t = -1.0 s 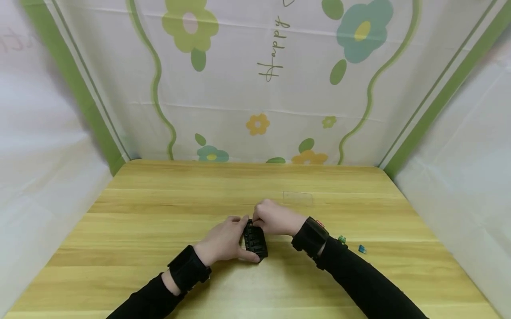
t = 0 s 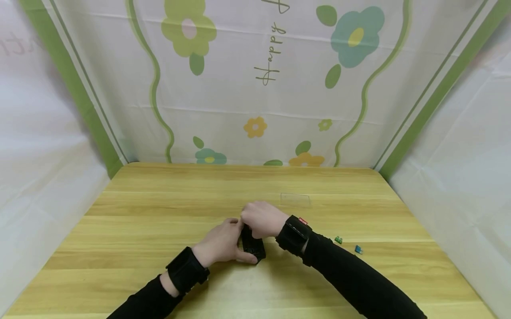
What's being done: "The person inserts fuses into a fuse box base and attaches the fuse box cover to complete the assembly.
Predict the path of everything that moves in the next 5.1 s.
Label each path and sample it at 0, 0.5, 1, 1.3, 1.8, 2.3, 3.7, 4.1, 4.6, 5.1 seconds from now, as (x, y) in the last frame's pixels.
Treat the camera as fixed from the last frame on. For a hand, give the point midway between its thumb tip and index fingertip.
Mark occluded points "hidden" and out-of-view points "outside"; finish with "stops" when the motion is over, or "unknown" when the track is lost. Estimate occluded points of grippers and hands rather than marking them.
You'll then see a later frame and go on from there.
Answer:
right hand: (252, 228) (250, 231) (251, 228) (250, 229) (249, 230) (255, 223) (298, 221) (317, 221) (332, 228) (342, 238)

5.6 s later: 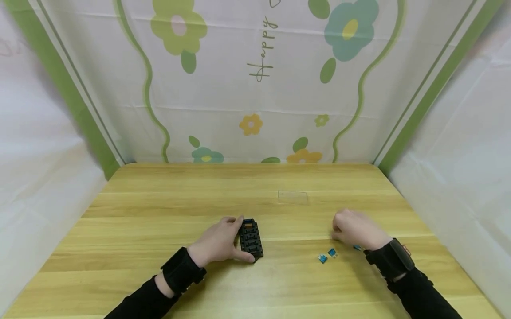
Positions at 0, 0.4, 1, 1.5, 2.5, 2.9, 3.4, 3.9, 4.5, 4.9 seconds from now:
right hand: (339, 238) (338, 238) (341, 236) (341, 234) (339, 231) (339, 231) (339, 230) (339, 230) (337, 228) (331, 227)

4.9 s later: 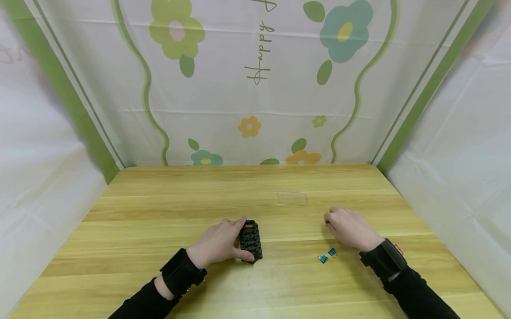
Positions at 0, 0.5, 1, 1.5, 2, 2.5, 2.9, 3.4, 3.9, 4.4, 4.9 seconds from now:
green blade fuse: (327, 223) (323, 223) (313, 224) (297, 222) (275, 221) (253, 226) (247, 227) (245, 227) (246, 228) (246, 227) hidden
right hand: (330, 227) (325, 225) (315, 228) (298, 227) (276, 225) (256, 231) (251, 232) stops

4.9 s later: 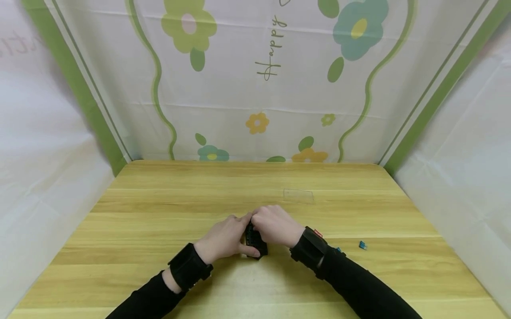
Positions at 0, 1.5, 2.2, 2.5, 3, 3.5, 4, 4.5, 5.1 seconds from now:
left hand: (258, 236) (258, 235) (258, 239) (256, 250) (255, 250) (256, 251) (258, 241) (258, 242) (255, 246)

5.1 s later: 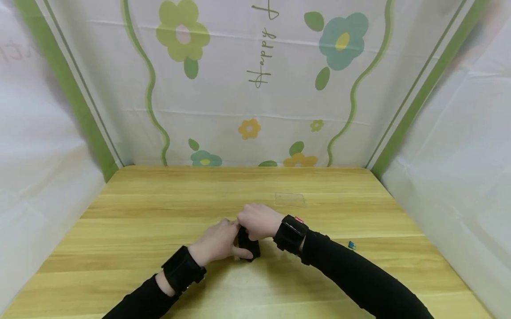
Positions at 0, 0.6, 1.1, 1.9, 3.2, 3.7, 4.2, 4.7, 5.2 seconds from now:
left hand: (248, 247) (248, 248) (249, 244) (249, 244) (252, 237) stops
right hand: (248, 231) (246, 228) (249, 228) (250, 229) (248, 230) (258, 227) (269, 224) (278, 227) (288, 230)

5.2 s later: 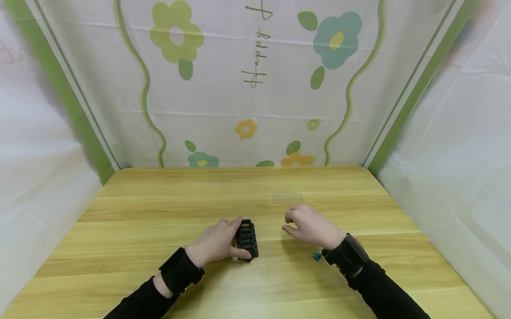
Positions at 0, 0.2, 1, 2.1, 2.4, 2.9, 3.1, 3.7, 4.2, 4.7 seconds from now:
right hand: (285, 230) (288, 231) (303, 233) (315, 238) (317, 237) (318, 246) (319, 246) (321, 249) stops

